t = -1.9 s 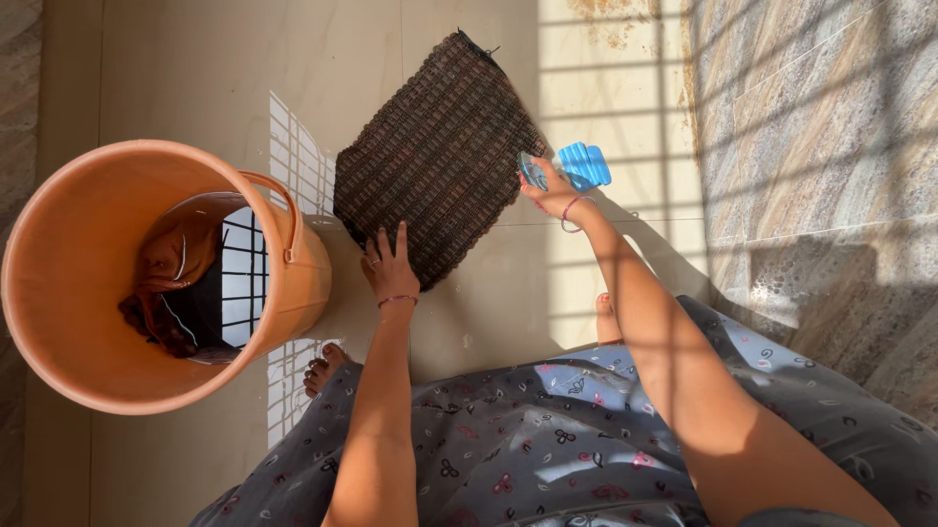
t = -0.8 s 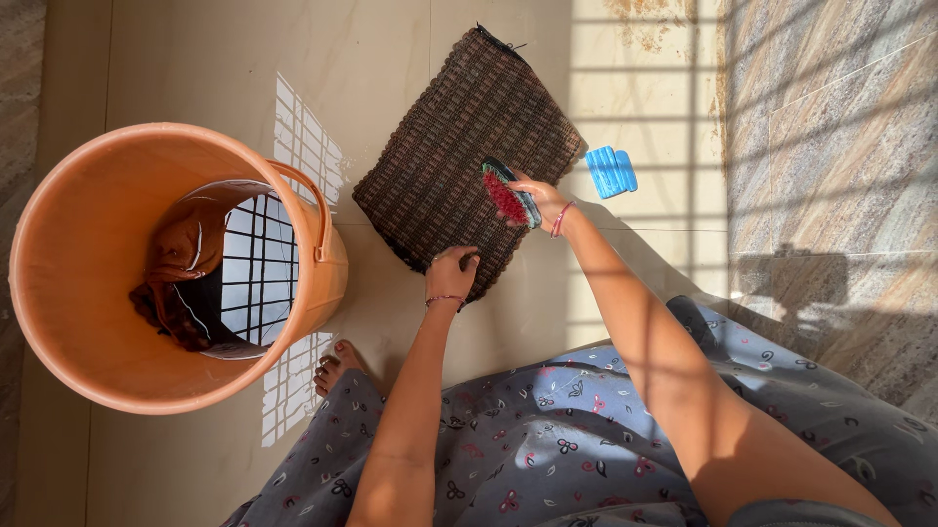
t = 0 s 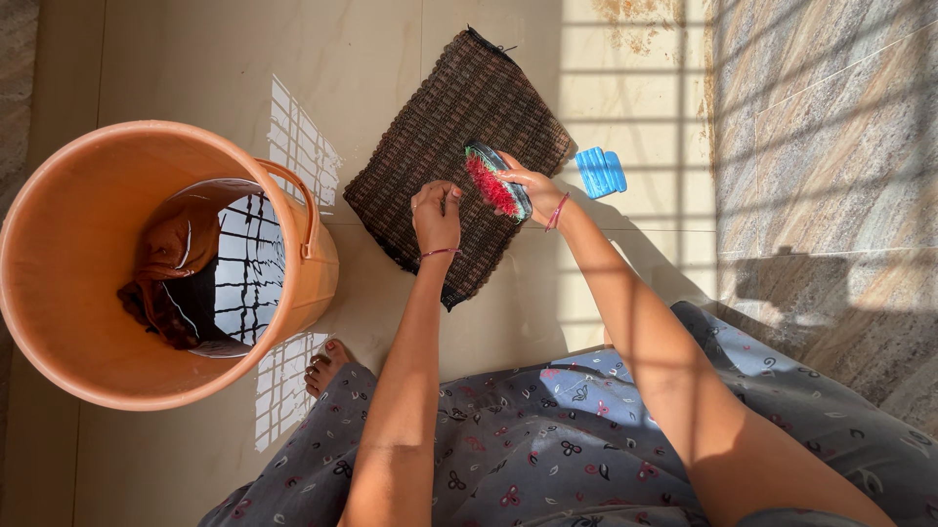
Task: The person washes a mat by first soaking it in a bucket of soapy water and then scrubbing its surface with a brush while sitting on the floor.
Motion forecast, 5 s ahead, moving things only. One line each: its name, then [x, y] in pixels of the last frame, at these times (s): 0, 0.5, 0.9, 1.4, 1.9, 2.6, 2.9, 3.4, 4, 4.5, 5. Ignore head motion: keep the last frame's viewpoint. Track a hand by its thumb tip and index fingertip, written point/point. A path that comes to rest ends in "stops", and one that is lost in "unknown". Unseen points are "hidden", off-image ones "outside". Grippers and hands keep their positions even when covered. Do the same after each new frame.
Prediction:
dark brown woven mat: [459, 164] [459, 164] [459, 164] [459, 164] [457, 177] [458, 179] [457, 177] [476, 193] stops
blue scrub brush with red bristles: [497, 181] [510, 179] [518, 181] [511, 185] [504, 210] [540, 196] [455, 240] [521, 214] stops
left hand: [458, 190]/[458, 193] [390, 112]/[388, 113] [319, 57]/[334, 68] [295, 101]/[348, 77] [437, 264]/[425, 218] [434, 303]/[442, 275] [439, 313]/[446, 279] [425, 294]/[431, 262] [403, 258]/[358, 239] [390, 276]/[374, 254] [426, 294]/[443, 266]
right hand: [501, 173]/[486, 153] [512, 170]/[500, 149] [521, 172]/[510, 150] [513, 178]/[502, 157] [496, 216]/[499, 189] [519, 217]/[518, 187] [457, 260]/[442, 233] [507, 233]/[509, 200] [503, 233]/[505, 200] [506, 235]/[504, 200] [509, 242]/[513, 192]

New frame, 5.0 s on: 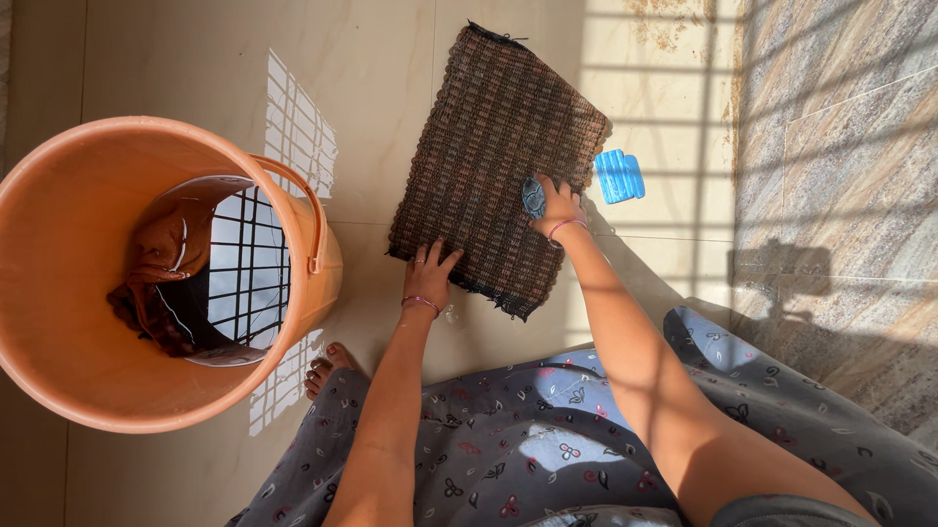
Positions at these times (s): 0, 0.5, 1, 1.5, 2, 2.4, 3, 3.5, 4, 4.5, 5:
blue scrub brush with red bristles: [539, 201] [517, 204] [513, 212] [521, 174] [517, 187] [495, 193] [554, 189] [549, 186] [423, 226] [494, 179] [595, 176]
left hand: [440, 280]/[459, 251] [447, 284]/[463, 263] [448, 285]/[463, 263] [446, 286]/[462, 263] [447, 288]/[461, 264] [445, 290]/[463, 265] [447, 290]/[462, 267] [439, 290]/[462, 265] [439, 300]/[458, 274] [449, 293]/[468, 270] [445, 304]/[462, 272]
right hand: [530, 229]/[538, 176] [509, 229]/[522, 174] [501, 227]/[469, 204] [461, 258]/[447, 228] [517, 219]/[519, 187] [487, 222]/[484, 183] [527, 209]/[542, 177] [531, 211]/[542, 178] [432, 251]/[417, 218] [479, 205]/[490, 170] [565, 193]/[585, 165]

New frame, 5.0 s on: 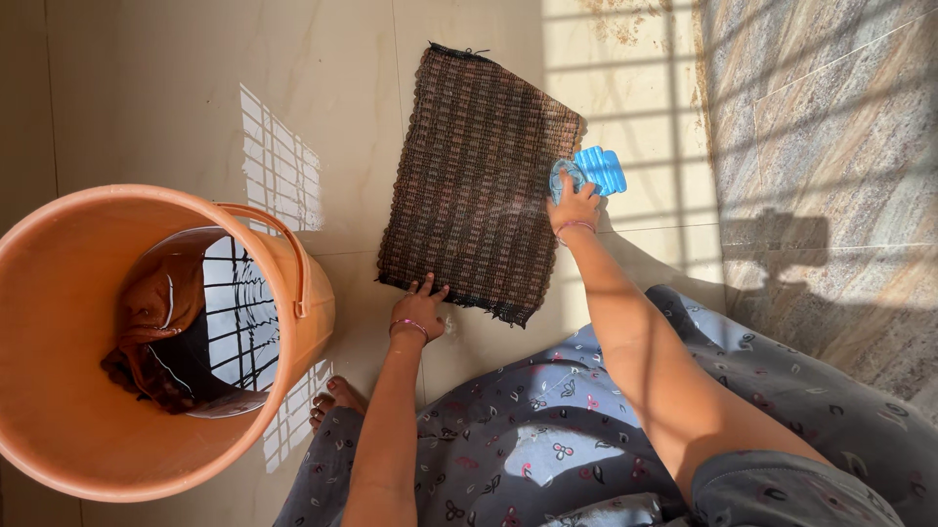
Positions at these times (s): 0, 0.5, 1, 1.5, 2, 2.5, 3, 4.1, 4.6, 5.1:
dark brown woven mat: [478, 186] [473, 191] [470, 189] [474, 193] [475, 205] [467, 218] [469, 238] stops
blue scrub brush with red bristles: [567, 181] [556, 236] [541, 249] [552, 235] [551, 227] [551, 219] [429, 246] [514, 187] [530, 171] [426, 213]
left hand: [433, 321]/[447, 288] [409, 325]/[437, 290] [401, 322]/[429, 289] [404, 273]/[369, 238] [383, 285]/[382, 286] [442, 272]/[446, 230] [438, 320]/[459, 282] [445, 329]/[466, 289] stops
right hand: [541, 200]/[557, 171] [535, 257]/[541, 226] [523, 269]/[533, 237] [535, 230]/[558, 218] [533, 232]/[555, 221] [530, 225]/[563, 205] [440, 265]/[429, 235] [495, 209]/[504, 177] [513, 194]/[519, 162] [433, 235]/[423, 204]

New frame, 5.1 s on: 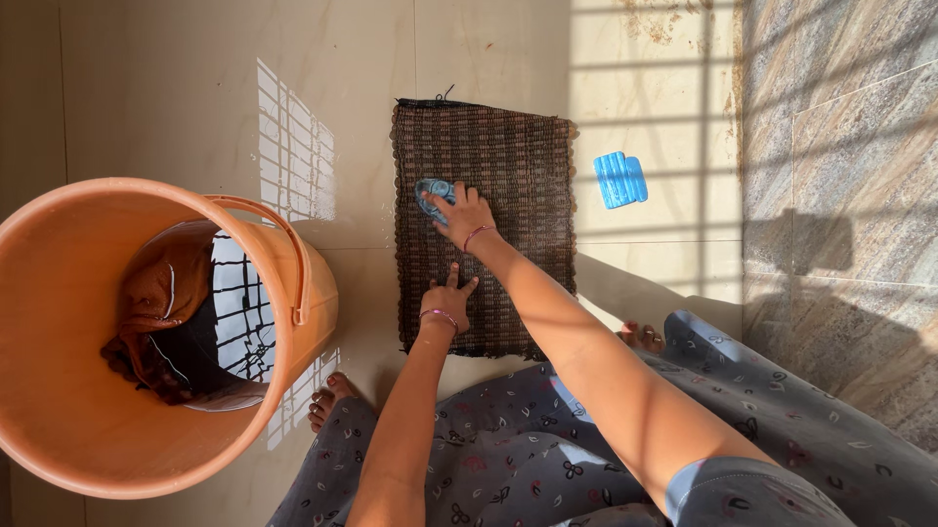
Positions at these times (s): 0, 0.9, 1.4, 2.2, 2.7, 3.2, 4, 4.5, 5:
dark brown woven mat: [485, 230] [477, 227] [470, 245] [477, 261] [480, 258] [477, 254] [482, 253] [486, 260] [483, 215]
blue scrub brush with red bristles: [437, 201] [551, 147] [545, 177] [496, 175] [550, 165] [568, 184] [562, 158] [531, 192] [548, 114]
left hand: [450, 316]/[472, 279] [402, 197]/[399, 200] [407, 264]/[385, 246] [434, 294]/[435, 255] [436, 295]/[438, 253] [430, 292]/[435, 250] [435, 242]/[429, 242] [427, 214]/[429, 196] [416, 109]/[424, 106]
right hand: [443, 223]/[434, 192] [535, 160]/[558, 140] [526, 195]/[552, 169] [475, 196]/[485, 165] [526, 182]/[538, 150] [535, 198]/[547, 167] [544, 180]/[574, 142] [534, 226]/[535, 175] [557, 149]/[563, 87]

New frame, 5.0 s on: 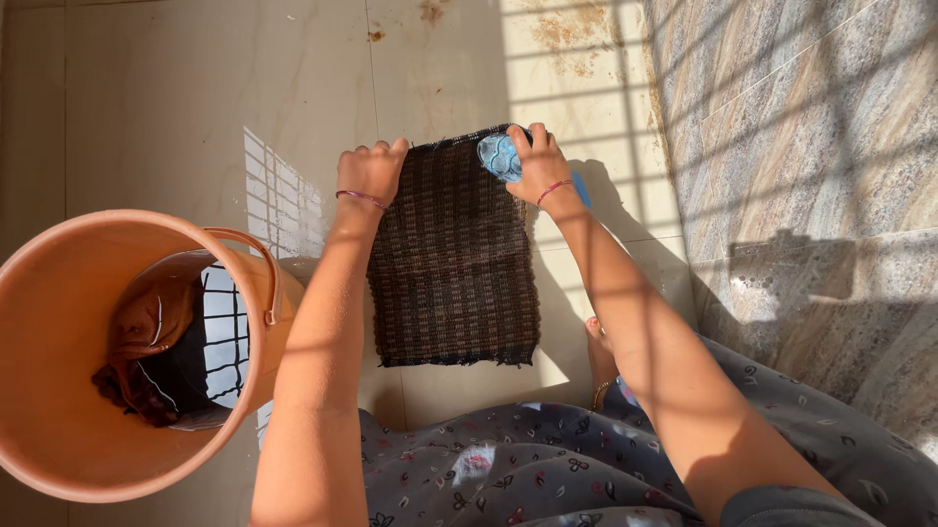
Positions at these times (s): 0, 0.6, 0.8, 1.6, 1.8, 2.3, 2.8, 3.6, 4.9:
dark brown woven mat: [451, 249] [439, 97] [444, 160] [448, 189] [448, 190] [444, 192] [447, 189] [442, 189] [437, 192]
blue scrub brush with red bristles: [500, 157] [507, 147] [505, 249] [464, 250] [529, 231] [506, 217] [413, 241] [523, 218] [530, 229]
left hand: [384, 161]/[390, 158] [365, 140]/[370, 131] [403, 248]/[408, 239] [411, 321]/[423, 292] [409, 326]/[425, 291] [405, 333]/[422, 295] [407, 337]/[423, 297] [404, 333]/[422, 292] [432, 301]/[429, 279]
right hand: [512, 186]/[509, 133] [516, 171]/[521, 121] [518, 265]/[511, 222] [456, 265]/[458, 230] [508, 245]/[525, 213] [485, 236]/[491, 206] [421, 259]/[408, 229] [500, 236]/[506, 204] [516, 243]/[534, 216]

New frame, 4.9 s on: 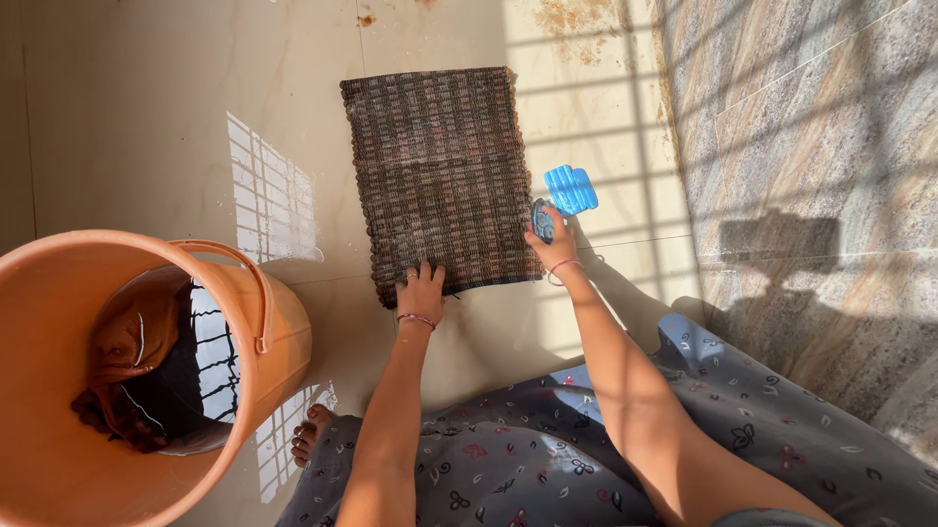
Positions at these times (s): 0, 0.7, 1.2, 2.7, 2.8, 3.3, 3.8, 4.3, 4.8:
dark brown woven mat: [443, 183] [444, 187] [445, 230] [460, 239] [457, 240] [456, 243] stops
blue scrub brush with red bristles: [542, 221] [531, 231] [449, 248] [378, 252] [374, 245] [454, 237] [538, 192] [514, 218] [512, 223]
left hand: [440, 299]/[436, 276] [450, 293]/[453, 283] [440, 333]/[440, 326] [438, 325]/[428, 289] [437, 327]/[428, 288] [433, 327]/[432, 284] [412, 281]/[405, 264] [406, 244]/[364, 224] [402, 238]/[366, 233]
right hand: [527, 236]/[546, 206] [518, 252]/[536, 215] [453, 271]/[442, 234] [393, 268]/[373, 240] [390, 264]/[363, 240] [449, 257]/[444, 226] [517, 201]/[545, 177] [505, 212]/[505, 211] [502, 225]/[510, 216]

